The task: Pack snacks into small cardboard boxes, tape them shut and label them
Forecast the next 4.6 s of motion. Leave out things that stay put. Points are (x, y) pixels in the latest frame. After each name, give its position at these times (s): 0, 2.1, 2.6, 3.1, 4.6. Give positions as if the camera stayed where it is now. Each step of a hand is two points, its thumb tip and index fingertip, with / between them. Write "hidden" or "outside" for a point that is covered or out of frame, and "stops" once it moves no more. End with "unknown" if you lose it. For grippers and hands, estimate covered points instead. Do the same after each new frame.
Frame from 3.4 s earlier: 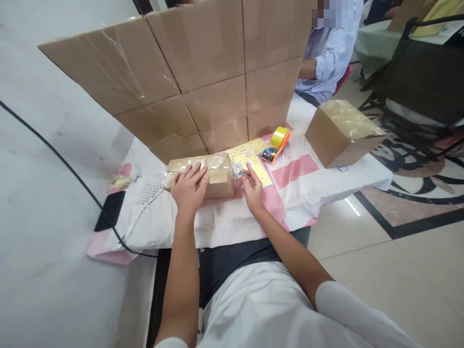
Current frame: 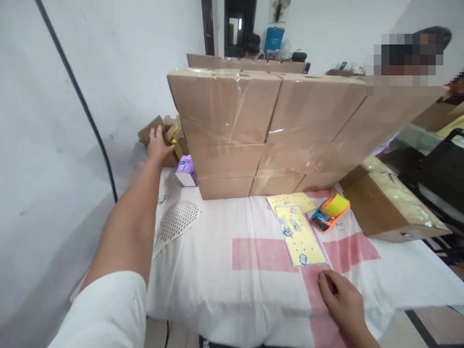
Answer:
small brown cardboard box: (164, 145) (259, 262) hidden hidden (244, 256)
yellow snack box: (176, 147) (233, 337) (247, 303) (268, 250) (246, 256)
left hand: (177, 147)/(160, 133) (210, 331)/(198, 285) unknown
right hand: (320, 277)/(320, 278) (289, 277)/(272, 224) unknown

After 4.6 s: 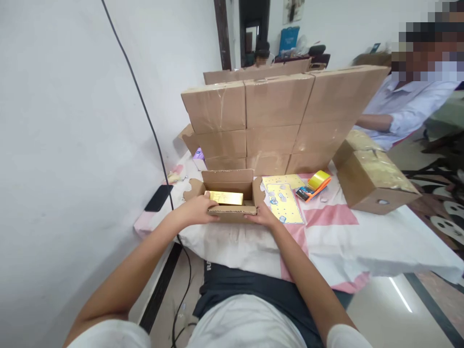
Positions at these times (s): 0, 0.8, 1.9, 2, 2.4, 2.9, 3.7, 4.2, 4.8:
small brown cardboard box: (228, 201) (228, 198) (230, 194) (229, 192) (231, 194) stops
orange dispenser with yellow tape: (314, 186) (314, 186) (314, 186) (312, 186) (307, 188) (295, 188) (304, 187) (302, 189) (296, 188)
left hand: (218, 217)/(216, 210) (211, 198)/(201, 183) (234, 203)/(229, 188) (235, 201)/(229, 187) (238, 197)/(230, 191) (298, 202)/(294, 193) (304, 201)/(301, 207) (299, 205)/(298, 209) (294, 204)/(293, 211)
right hand: (242, 216)/(244, 194) (247, 212)/(249, 194) (330, 186)/(339, 185) unknown

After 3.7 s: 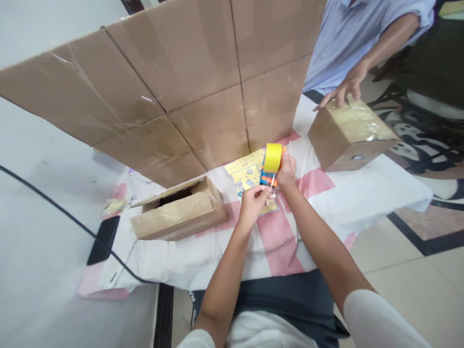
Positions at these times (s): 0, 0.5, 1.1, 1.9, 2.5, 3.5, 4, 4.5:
orange dispenser with yellow tape: (271, 165) (270, 169) (262, 170) (268, 168) (264, 167) (268, 169) (260, 172) (257, 176)
left hand: (273, 187)/(273, 193) (270, 192)/(271, 196) (264, 194)/(265, 200) (270, 197)/(268, 205) (267, 194)/(264, 203) (269, 198)/(268, 207) (262, 195)/(263, 201) (259, 196)/(261, 200)
right hand: (286, 149)/(279, 163) (287, 143)/(280, 157) (273, 150)/(259, 160) (274, 158)/(267, 160) (260, 164)/(259, 157) (263, 155)/(265, 157) (264, 157)/(256, 157) (260, 164)/(253, 167)

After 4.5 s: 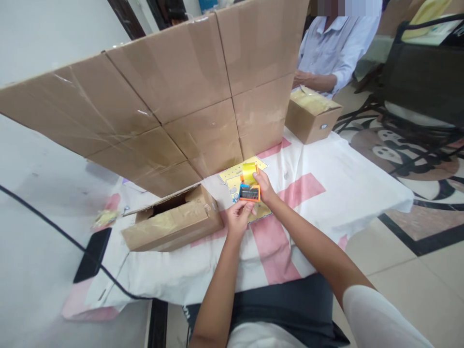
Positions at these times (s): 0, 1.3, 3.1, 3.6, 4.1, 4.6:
orange dispenser with yellow tape: (250, 183) hidden hidden (268, 172) (265, 177) (262, 177)
left hand: (252, 202)/(255, 206) (250, 204)/(247, 217) (249, 204)/(254, 206) (243, 211)/(246, 211) (187, 234)/(193, 222) (120, 230)/(108, 211)

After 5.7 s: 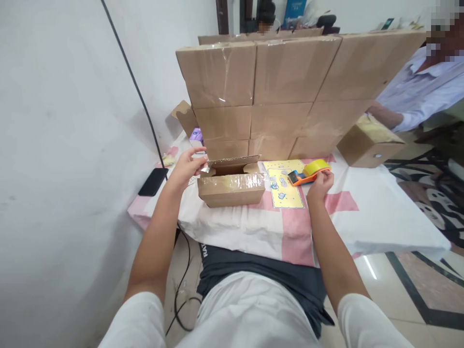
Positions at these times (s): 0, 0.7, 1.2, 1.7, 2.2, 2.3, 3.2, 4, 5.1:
orange dispenser with yellow tape: (310, 173) (321, 181) (328, 179) stops
left hand: (210, 159)/(208, 151) (209, 164)/(208, 157) (209, 165)/(208, 157) (199, 160)/(197, 152) (213, 177)/(207, 161) (213, 181)/(207, 163) (206, 183)/(201, 174) (200, 180)/(202, 175) unknown
right hand: (319, 173)/(322, 173) (295, 179)/(296, 175) (290, 168)/(289, 161) (219, 189)/(222, 173) (221, 186)/(224, 174) (220, 180)/(222, 173) (208, 168)/(211, 173) (204, 166)/(209, 167) (188, 191)/(198, 188)

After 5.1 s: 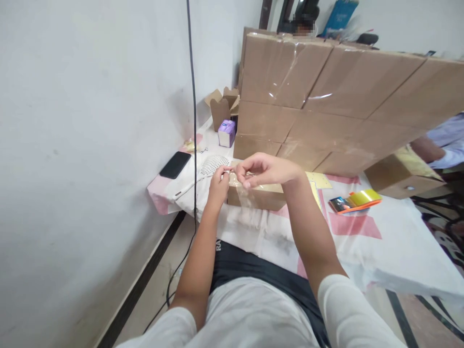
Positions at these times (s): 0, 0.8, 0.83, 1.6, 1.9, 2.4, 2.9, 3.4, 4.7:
right hand: (239, 186)/(244, 185) (237, 167)/(240, 169) (237, 167)/(240, 169) (240, 161)/(241, 161) (229, 175)/(231, 164) (231, 163)/(236, 169) (235, 176)/(233, 170) (235, 169)/(231, 170) (309, 191)/(303, 190)

